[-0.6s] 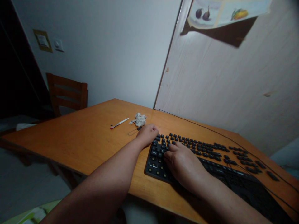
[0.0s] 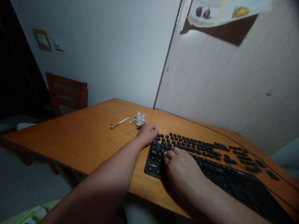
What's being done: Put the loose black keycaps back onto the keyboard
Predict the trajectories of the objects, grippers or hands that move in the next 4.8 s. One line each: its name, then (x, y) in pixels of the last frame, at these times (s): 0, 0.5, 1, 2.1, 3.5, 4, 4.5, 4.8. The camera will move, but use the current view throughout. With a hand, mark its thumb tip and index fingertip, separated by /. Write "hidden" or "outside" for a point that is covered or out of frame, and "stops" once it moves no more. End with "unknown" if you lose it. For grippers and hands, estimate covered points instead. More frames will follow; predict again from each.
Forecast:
small black keycap: (171, 134) (171, 134) (171, 134) (171, 134) (170, 133) (170, 132) (172, 134) (173, 148)
right hand: (168, 168)/(168, 168) (172, 160)/(171, 164) (173, 163)/(171, 168) (185, 136)/(182, 135) (171, 133)/(171, 132) (170, 133)/(171, 132) (173, 136)/(174, 136) (175, 153)/(175, 152)

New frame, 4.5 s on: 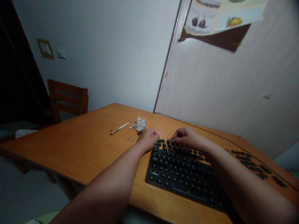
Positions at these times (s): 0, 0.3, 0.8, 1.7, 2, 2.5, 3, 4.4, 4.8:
small black keycap: (173, 139) (174, 155) (173, 162) stops
right hand: (174, 141)/(175, 141) (177, 160)/(177, 158) (175, 167)/(175, 167) (175, 167)/(177, 170) (175, 167)/(178, 170) (174, 166)/(178, 171) (175, 167)/(178, 170) (174, 165)/(176, 174) (177, 173)/(172, 170)

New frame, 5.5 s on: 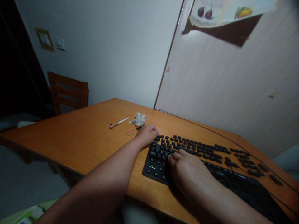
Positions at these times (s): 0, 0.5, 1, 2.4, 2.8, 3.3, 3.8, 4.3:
right hand: (173, 167)/(170, 165) (174, 161)/(177, 170) (173, 161)/(169, 161) (173, 162)/(171, 163) (174, 163)/(171, 166) (182, 176)/(167, 156) (181, 177)/(167, 156) (183, 170)/(172, 162)

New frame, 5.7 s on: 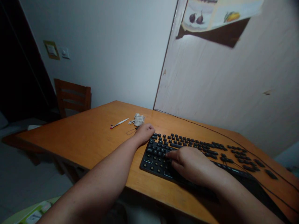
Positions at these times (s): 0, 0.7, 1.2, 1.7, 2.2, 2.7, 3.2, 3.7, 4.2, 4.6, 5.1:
left hand: (154, 131)/(153, 133) (154, 131)/(152, 133) (154, 130)/(152, 132) (149, 126)/(149, 127) (152, 120)/(150, 123) (153, 117)/(152, 123) (153, 118)/(153, 124) (154, 118)/(153, 124) (154, 118)/(153, 124) (155, 120)/(154, 124) (155, 121)/(154, 125)
right hand: (175, 161)/(165, 159) (173, 160)/(161, 157) (174, 159)/(167, 162) (174, 158)/(168, 161) (175, 153)/(168, 154) (186, 134)/(184, 136) (175, 134)/(176, 133) (172, 134)/(172, 133) stops

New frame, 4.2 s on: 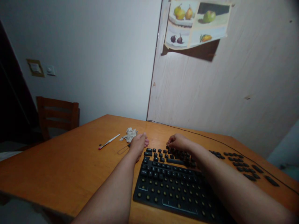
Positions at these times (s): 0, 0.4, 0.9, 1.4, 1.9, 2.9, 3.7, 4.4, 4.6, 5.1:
small black keycap: (168, 147) (168, 147) (168, 147) (167, 146) (169, 170) (167, 176) stops
right hand: (168, 146)/(168, 144) (168, 147)/(168, 146) (168, 147)/(168, 146) (168, 146)/(170, 147) (172, 176)/(171, 176) (172, 180)/(172, 184) (171, 178)/(172, 186) (179, 194)/(167, 176) stops

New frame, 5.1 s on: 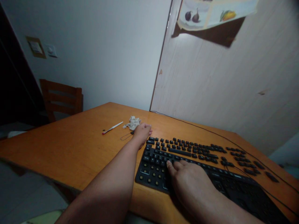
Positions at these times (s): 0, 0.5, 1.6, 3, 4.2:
right hand: (178, 178)/(168, 164) (177, 179)/(167, 165) (177, 177)/(173, 178) (179, 174)/(172, 177) (192, 143)/(189, 143)

